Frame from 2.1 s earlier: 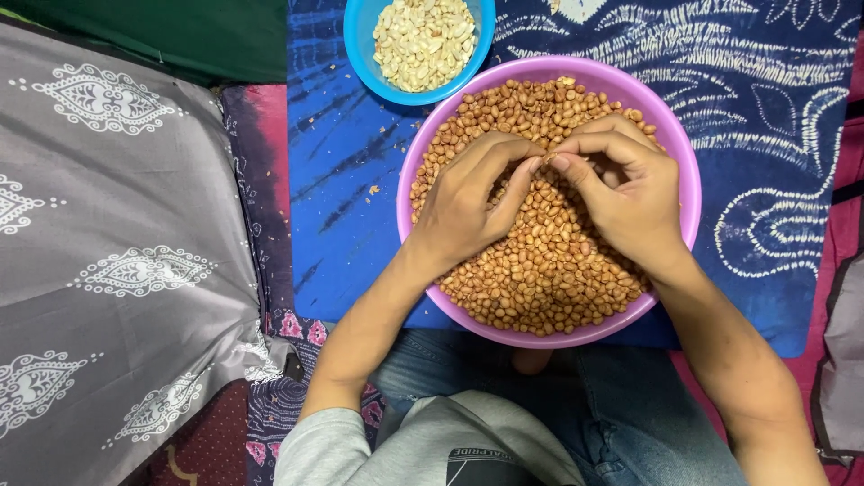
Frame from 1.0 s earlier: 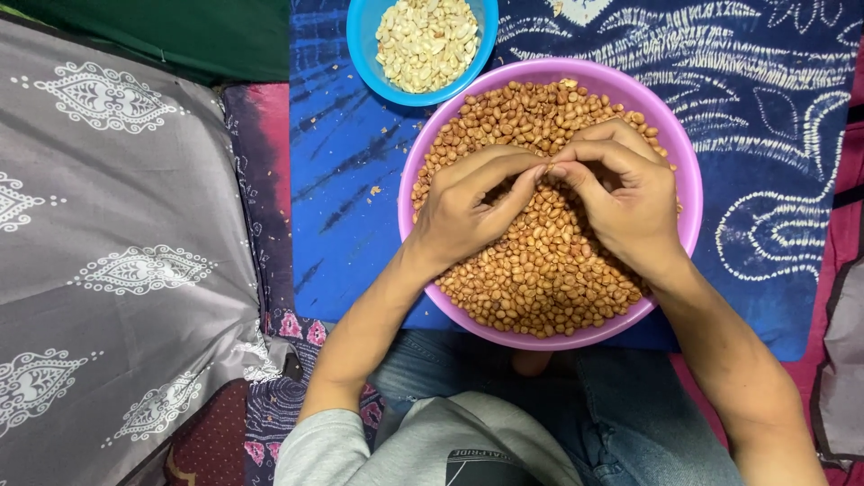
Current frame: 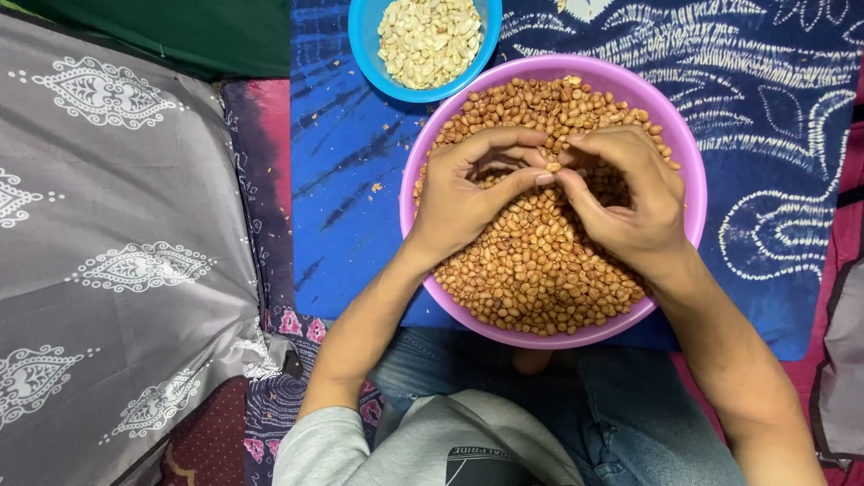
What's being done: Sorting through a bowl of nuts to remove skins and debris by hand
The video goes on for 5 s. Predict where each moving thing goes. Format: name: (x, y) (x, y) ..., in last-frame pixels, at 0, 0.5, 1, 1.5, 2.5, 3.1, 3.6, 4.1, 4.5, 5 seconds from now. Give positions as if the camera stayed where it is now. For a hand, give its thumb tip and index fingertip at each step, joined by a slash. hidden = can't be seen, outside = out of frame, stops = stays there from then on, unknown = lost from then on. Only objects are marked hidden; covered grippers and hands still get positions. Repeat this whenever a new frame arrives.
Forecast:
peanut: (553, 166) (555, 167) (550, 165) (551, 169) (550, 180) (554, 176) (556, 177) (555, 178) (550, 182) (557, 186)
left hand: (547, 176)/(542, 136) (544, 168)/(544, 129) (544, 171)/(541, 131) (538, 177)/(545, 155) (538, 188)/(547, 176) (540, 186)/(545, 176) (538, 172)/(547, 167) (527, 191)/(552, 174) (531, 187)/(551, 166) (545, 191)/(542, 180)
right hand: (559, 163)/(574, 138) (562, 164)/(570, 150) (572, 153)/(581, 137) (559, 165)/(579, 133) (563, 177)/(585, 147) (561, 166)/(575, 147) (559, 176)/(568, 177) (561, 176)/(568, 182) (560, 180)/(563, 185) (563, 201)/(577, 191)

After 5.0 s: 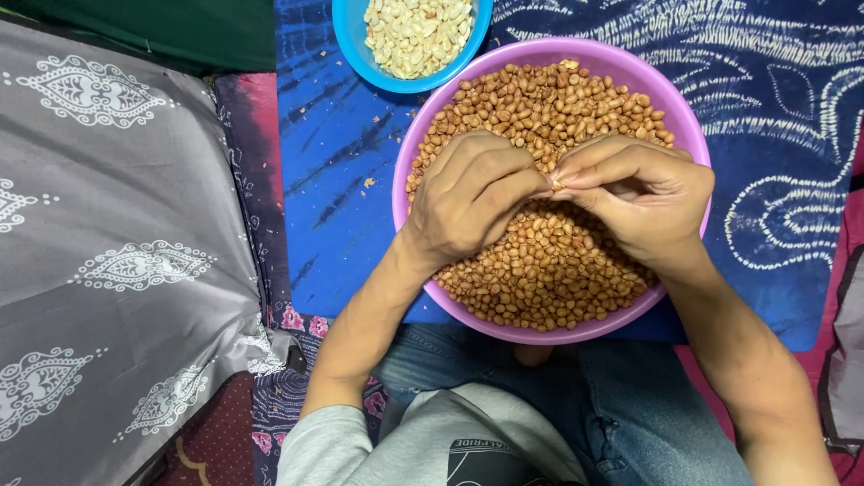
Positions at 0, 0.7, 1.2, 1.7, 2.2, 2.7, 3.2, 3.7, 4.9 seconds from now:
peanut: (555, 182) (553, 181) (549, 177) (547, 177) (556, 176) (553, 178) (552, 166) stops
left hand: (541, 188)/(539, 177) (539, 185)/(542, 174) (532, 180)/(540, 175) (525, 185)/(536, 172) (542, 188)/(555, 175) (552, 189)/(546, 171) (549, 187)/(541, 154) (540, 181)/(536, 160) (539, 170)/(525, 114)
right hand: (561, 197)/(576, 187) (556, 195)/(569, 187) (554, 192)/(566, 186) (551, 196)/(563, 188) (562, 193)/(574, 178) (565, 183)/(567, 169) (559, 172)/(564, 159) (562, 172)/(568, 159) (558, 163)/(558, 157)

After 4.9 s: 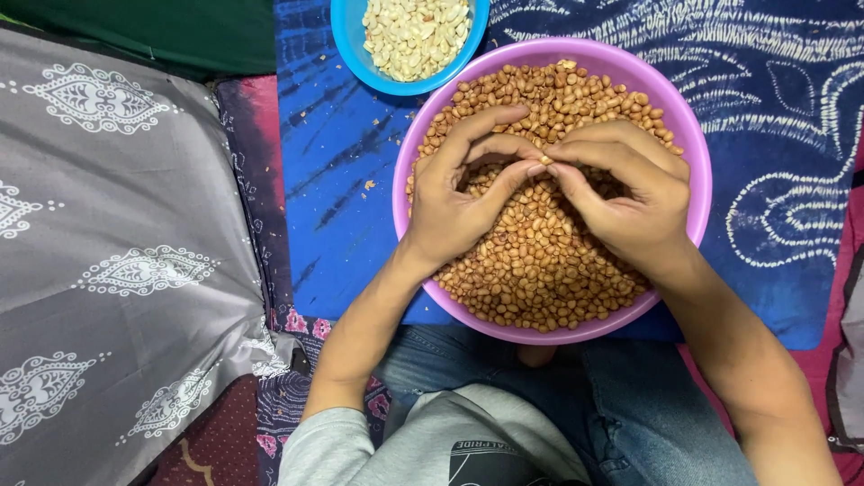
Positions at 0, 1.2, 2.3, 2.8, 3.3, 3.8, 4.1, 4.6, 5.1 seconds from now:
peanut: (545, 159) (544, 179) (542, 179) (545, 177) (548, 163) stops
left hand: (537, 167)/(521, 111) (531, 181)/(519, 160) (526, 180)/(507, 168) (527, 187)/(515, 159) (531, 177)/(538, 161) (529, 181)/(538, 162) (529, 173)/(537, 154) (529, 163)/(539, 155) (530, 161)/(541, 161)
right hand: (556, 159)/(555, 153) (556, 176)/(559, 176) (552, 179)/(560, 177) (562, 186)/(567, 180) (553, 180)/(566, 166) (555, 181)/(569, 175) (554, 181)/(568, 178) (561, 160)/(573, 161) (550, 164)/(555, 161)

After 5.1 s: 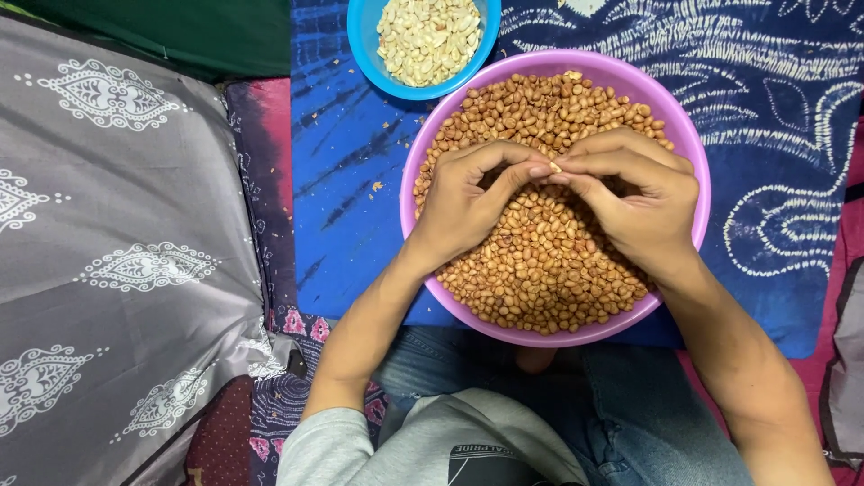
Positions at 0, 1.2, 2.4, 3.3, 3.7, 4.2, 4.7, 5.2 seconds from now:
left hand: (539, 166)/(549, 167) (538, 173)/(551, 169) (541, 171)/(550, 167) (531, 170)/(542, 168) (534, 176)/(550, 172) (541, 174)/(550, 172) (541, 180)/(555, 175) (544, 187)/(550, 174)
right hand: (557, 170)/(562, 167) (565, 158)/(568, 158) (555, 171)/(566, 172) (558, 172)/(559, 177) (558, 173)/(557, 175) (558, 180)/(562, 180) (556, 187)/(561, 185) (557, 180)/(566, 178)

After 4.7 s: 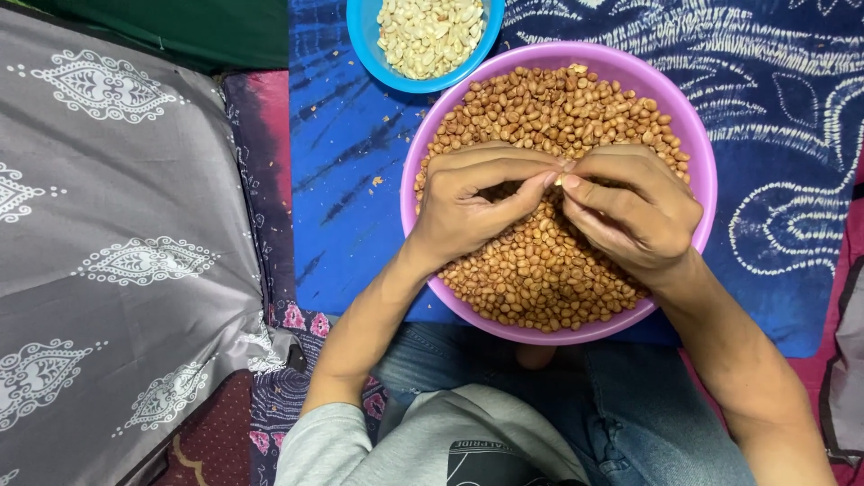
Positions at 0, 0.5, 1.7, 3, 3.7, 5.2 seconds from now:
peanut: (559, 180) (562, 176) (562, 174) (584, 168) hidden hidden
left hand: (545, 179)/(560, 174) (548, 186)/(554, 173) (548, 173)/(546, 166) (536, 164)/(542, 148) (526, 166)/(538, 143) (556, 195)/(544, 180)
right hand: (560, 186)/(565, 184) (561, 179)/(570, 177) (574, 186)/(600, 135) (598, 180)/(585, 154) (601, 172)/(588, 148) (574, 178)/(576, 172)

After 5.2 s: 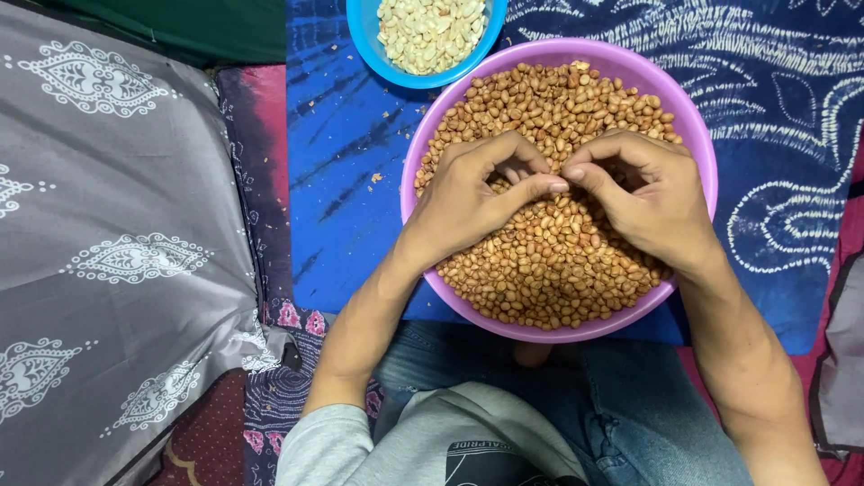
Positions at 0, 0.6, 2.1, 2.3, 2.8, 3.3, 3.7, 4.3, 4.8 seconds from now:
peanut: hidden (538, 154) (549, 119) (548, 120) (548, 133) (554, 134) (554, 140) (556, 131) (550, 137)
left hand: (556, 190)/(543, 176) (538, 184)/(535, 165) (534, 130)/(549, 101) (541, 125)/(552, 112) (545, 131)/(546, 124) (537, 141)/(551, 133) (546, 141)/(549, 136) (534, 137)/(553, 125) (533, 136)/(549, 125)
right hand: (572, 175)/(573, 168) (554, 164)/(551, 148) (561, 132)/(572, 93) (559, 125)/(562, 93) (562, 140)/(558, 127) (563, 137)/(561, 125) (568, 146)/(565, 136) (567, 143)/(569, 120) (558, 140)/(557, 134)

